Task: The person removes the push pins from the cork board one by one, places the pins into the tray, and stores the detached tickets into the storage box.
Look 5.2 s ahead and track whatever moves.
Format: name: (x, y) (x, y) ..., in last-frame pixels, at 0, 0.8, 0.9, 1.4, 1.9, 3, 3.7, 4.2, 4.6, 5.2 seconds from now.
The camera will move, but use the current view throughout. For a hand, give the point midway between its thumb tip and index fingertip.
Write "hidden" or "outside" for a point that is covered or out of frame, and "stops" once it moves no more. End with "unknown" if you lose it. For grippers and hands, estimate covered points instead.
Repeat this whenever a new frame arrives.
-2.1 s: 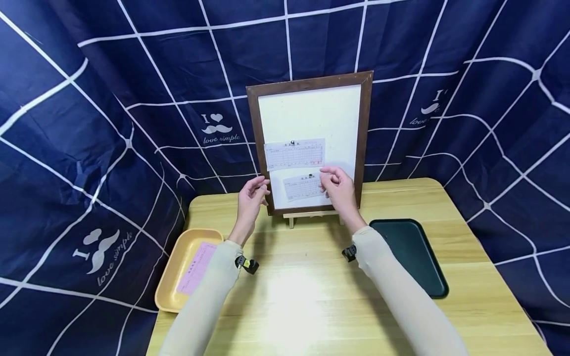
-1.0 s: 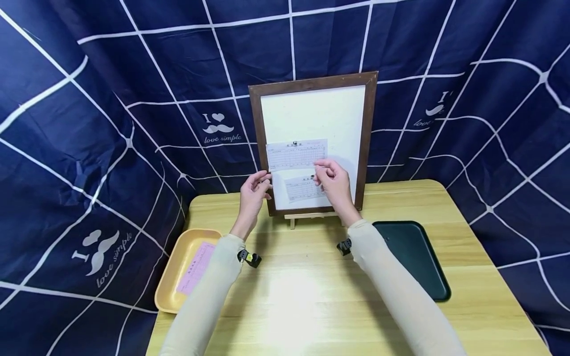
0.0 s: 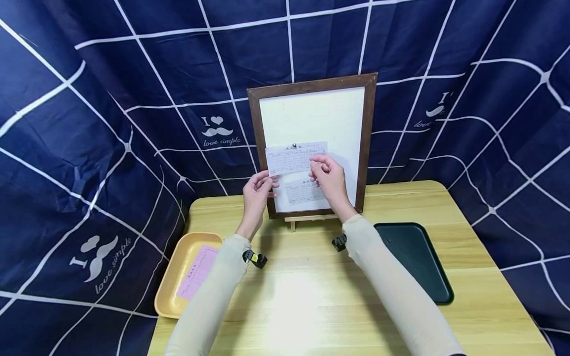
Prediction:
white paper ticket: (297, 158) (296, 159) (296, 159) (294, 159) (294, 159) (294, 159) (295, 162) (295, 165) (291, 165) (289, 168)
small dark push pin: (294, 145) (294, 145) (294, 145) (294, 145) (294, 146) (293, 146) (296, 149) (296, 154) (297, 157) (302, 159)
right hand: (318, 160) (310, 153) (309, 152) (304, 148) (304, 146) (304, 146) (305, 151) (306, 155) (307, 157) (312, 160)

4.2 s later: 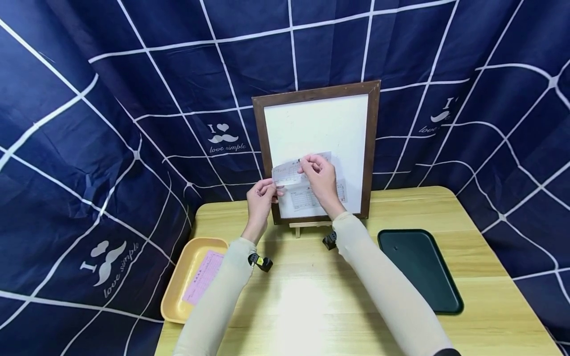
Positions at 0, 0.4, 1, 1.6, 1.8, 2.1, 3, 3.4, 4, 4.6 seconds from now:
white paper ticket: (298, 170) (295, 170) (293, 174) (290, 178) (290, 181) (290, 185) (284, 194) (280, 197) (276, 203) (273, 207)
small dark push pin: (299, 160) (301, 162) (306, 165) (312, 170) (314, 174) (315, 178) (323, 190) (327, 195) (332, 201) (336, 205)
left hand: (284, 183) (279, 184) (277, 188) (275, 194) (275, 197) (274, 201) (268, 211) (264, 214) (261, 220) (258, 225)
right hand: (309, 161) (310, 162) (316, 166) (322, 171) (324, 175) (325, 180) (332, 191) (338, 196) (343, 202) (347, 206)

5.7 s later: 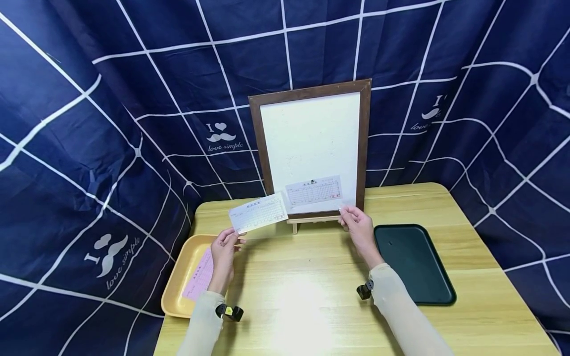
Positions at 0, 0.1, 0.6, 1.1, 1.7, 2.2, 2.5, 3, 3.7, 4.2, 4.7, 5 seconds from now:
white paper ticket: (258, 214) (257, 215) (252, 220) (248, 223) (241, 225) (236, 227) (232, 228) (225, 233) (217, 239) (213, 244) (212, 248) (211, 250)
small dark push pin: (339, 210) (340, 211) (342, 215) (344, 218) (351, 221) (356, 224) (357, 225) (360, 228) (363, 231) (367, 232) (369, 233) (372, 235)
left hand: (245, 232) (244, 233) (239, 239) (235, 243) (228, 247) (225, 249) (221, 250) (214, 256) (207, 265) (203, 271) (203, 275) (201, 277)
right hand: (350, 212) (350, 212) (353, 217) (355, 220) (361, 223) (365, 226) (367, 227) (370, 230) (375, 234) (378, 234) (379, 236) (382, 237)

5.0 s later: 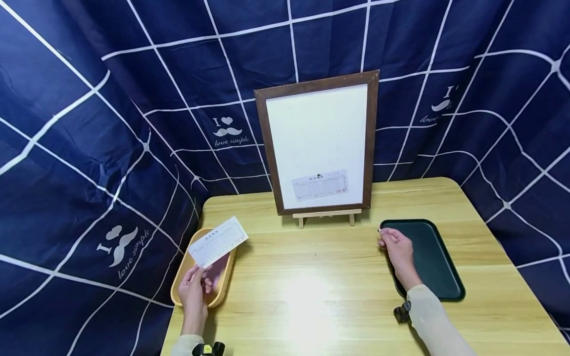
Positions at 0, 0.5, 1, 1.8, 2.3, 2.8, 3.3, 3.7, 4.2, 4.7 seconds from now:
white paper ticket: (218, 243) (210, 247) (208, 251) (205, 258) (203, 261) (202, 265) (203, 268) (204, 268) (205, 269) (212, 267)
small dark push pin: (379, 230) (384, 232) (387, 234) (393, 238) (398, 240) stops
left hand: (208, 269) (201, 275) (198, 279) (194, 285) (193, 287) (192, 290) (193, 290) stops
right hand: (390, 233) (394, 234) (397, 236) (404, 239) (409, 243) stops

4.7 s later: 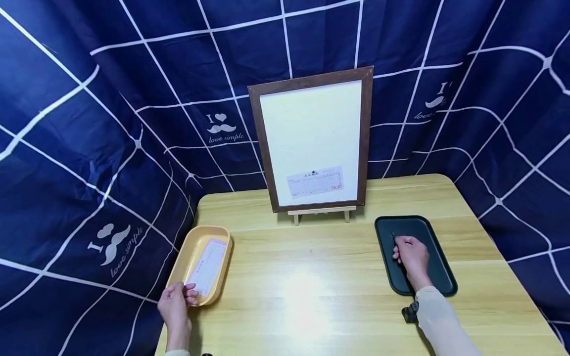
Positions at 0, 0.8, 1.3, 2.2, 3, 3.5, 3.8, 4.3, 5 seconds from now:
left hand: (188, 284) (206, 262) (236, 250) (263, 233) (275, 220) (283, 215) (286, 211) (288, 207) (292, 205)
right hand: (407, 240) (408, 235) (403, 229) (386, 217) (368, 202) (359, 199) (354, 196) (348, 191) (337, 184)

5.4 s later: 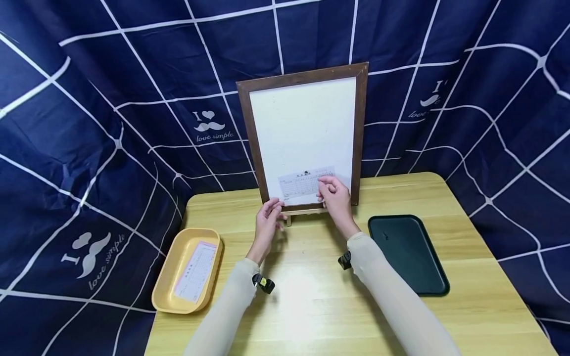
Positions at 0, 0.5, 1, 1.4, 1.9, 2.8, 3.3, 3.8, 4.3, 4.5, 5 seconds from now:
white paper ticket: (306, 183) (307, 183) (307, 184) (306, 184) (306, 185) (306, 186) (306, 187) (302, 190) (301, 192) stops
small dark push pin: (306, 172) (306, 172) (306, 172) (306, 173) (306, 172) (306, 172) (306, 172) (308, 178) (310, 183) (310, 184) (313, 189)
right hand: (327, 181) (322, 176) (318, 174) (317, 174) (316, 174) (316, 174) (315, 175) (318, 180) (320, 185) (320, 186) (323, 191)

